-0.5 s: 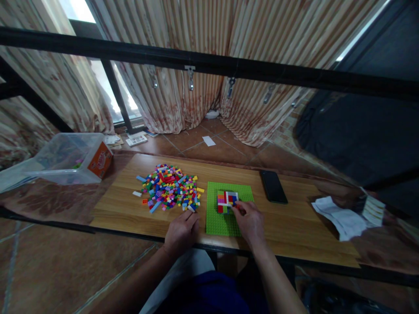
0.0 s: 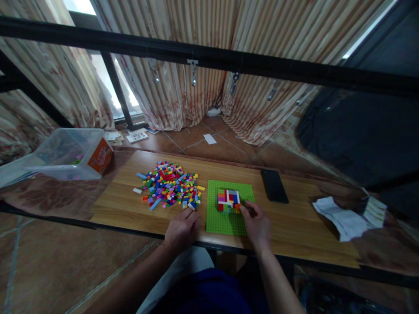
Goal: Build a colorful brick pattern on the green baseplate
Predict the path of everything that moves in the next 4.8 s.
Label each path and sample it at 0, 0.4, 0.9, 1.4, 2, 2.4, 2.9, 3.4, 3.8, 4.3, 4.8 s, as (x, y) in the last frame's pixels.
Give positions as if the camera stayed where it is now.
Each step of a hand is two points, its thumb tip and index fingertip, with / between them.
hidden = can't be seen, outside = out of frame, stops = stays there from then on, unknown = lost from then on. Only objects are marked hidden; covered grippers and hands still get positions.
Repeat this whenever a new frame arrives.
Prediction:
right hand: (242, 206)/(244, 203) (236, 205)/(240, 207) (234, 204)/(239, 207) (234, 204)/(239, 206) (239, 198)/(243, 199) (237, 199)/(243, 199) (237, 200)/(241, 200) (252, 188)/(246, 193) (233, 176)/(230, 174) (216, 181)/(225, 175) (214, 187)/(209, 182)

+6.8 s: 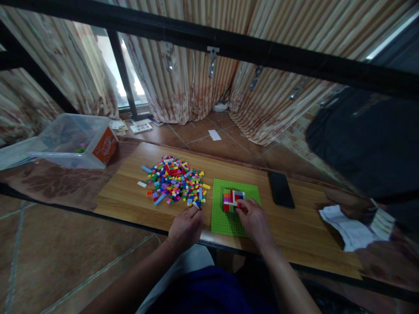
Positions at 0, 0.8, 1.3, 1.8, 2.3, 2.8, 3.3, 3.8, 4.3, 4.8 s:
left hand: (201, 219)/(203, 220) (201, 219)/(203, 221) (202, 219)/(203, 221) (202, 219)/(203, 221) (202, 219)/(203, 220) (203, 222)/(202, 225) (201, 230)/(203, 230) (202, 228)/(203, 230) (201, 218)/(202, 216) (198, 214)/(200, 220)
right hand: (239, 208)/(235, 203) (242, 208)/(234, 209) (249, 203)/(247, 198) (241, 202)/(246, 196) (247, 201)/(247, 196) (217, 205)/(212, 201) (190, 203)/(186, 200) (198, 200)/(194, 201) (203, 212)/(201, 211) (203, 212)/(201, 210)

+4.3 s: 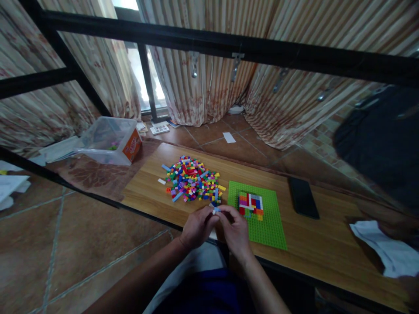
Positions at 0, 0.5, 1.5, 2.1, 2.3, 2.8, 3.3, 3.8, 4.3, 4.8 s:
small light blue brick: (215, 210) (216, 210) (252, 220) (257, 218) (265, 218) (257, 214) (252, 210) stops
left hand: (217, 217)/(217, 216) (214, 213)/(214, 219) (208, 202)/(206, 206) stops
right hand: (219, 212)/(216, 210) (219, 212)/(217, 210) (257, 220)/(253, 216) (259, 221)/(257, 217) (267, 220)/(267, 217) (260, 216)/(255, 211) (253, 211)/(246, 211) (254, 214)/(249, 209) (255, 213)/(249, 212) (253, 215)/(249, 215)

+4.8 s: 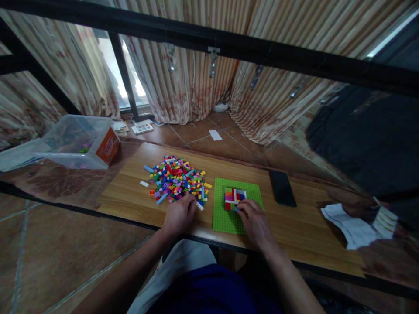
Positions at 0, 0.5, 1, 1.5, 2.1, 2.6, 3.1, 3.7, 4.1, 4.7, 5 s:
small light blue brick: (237, 208) (237, 211) (236, 217) (233, 219) (237, 223) (238, 207) stops
right hand: (239, 210)/(235, 210) (239, 213)/(234, 210) (238, 217)/(235, 215) (237, 225)/(231, 221) (238, 227)/(237, 221) (241, 209)/(238, 204) (240, 209)/(238, 204) (240, 208)/(241, 202) (239, 200)/(245, 193) (237, 200)/(244, 193) (256, 203)/(255, 197)

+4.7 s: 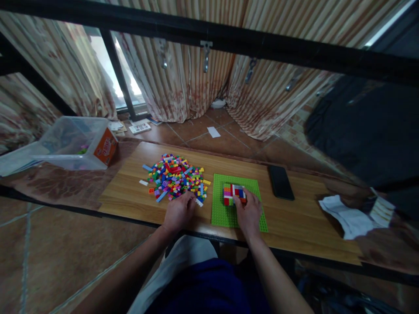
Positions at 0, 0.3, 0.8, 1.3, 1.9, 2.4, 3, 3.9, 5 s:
long white brick: (199, 202) (199, 202) (199, 202) (198, 203) (238, 207) (243, 202) (241, 200) (241, 199) (241, 204)
right hand: (236, 196)/(243, 189) (254, 198)/(253, 192) (210, 212)/(207, 208) (201, 205)/(202, 207) (242, 211)/(237, 211) (247, 204)/(243, 206) (247, 202)/(242, 204) (244, 199)/(243, 202) (212, 202)/(207, 198)

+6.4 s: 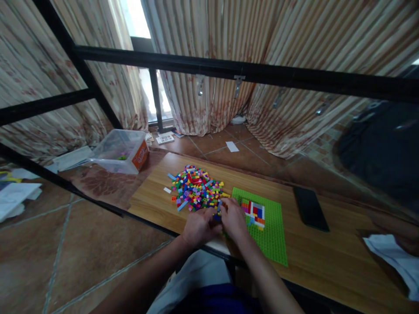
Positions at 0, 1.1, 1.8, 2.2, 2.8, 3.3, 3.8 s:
long red brick: hidden hidden (194, 179) (194, 178) (249, 238) (264, 225) (259, 222)
left hand: (219, 225)/(217, 219) (202, 197)/(204, 192) (186, 178)/(198, 175) (187, 178)/(192, 179) (243, 240)/(242, 240) (239, 218)/(240, 213) (255, 219)/(242, 204)
right hand: (223, 206)/(218, 201) (231, 214)/(222, 208) (231, 270)/(221, 261) (230, 267)/(220, 262) (257, 247)/(254, 236) (274, 230)/(268, 228) (268, 226)/(264, 225)

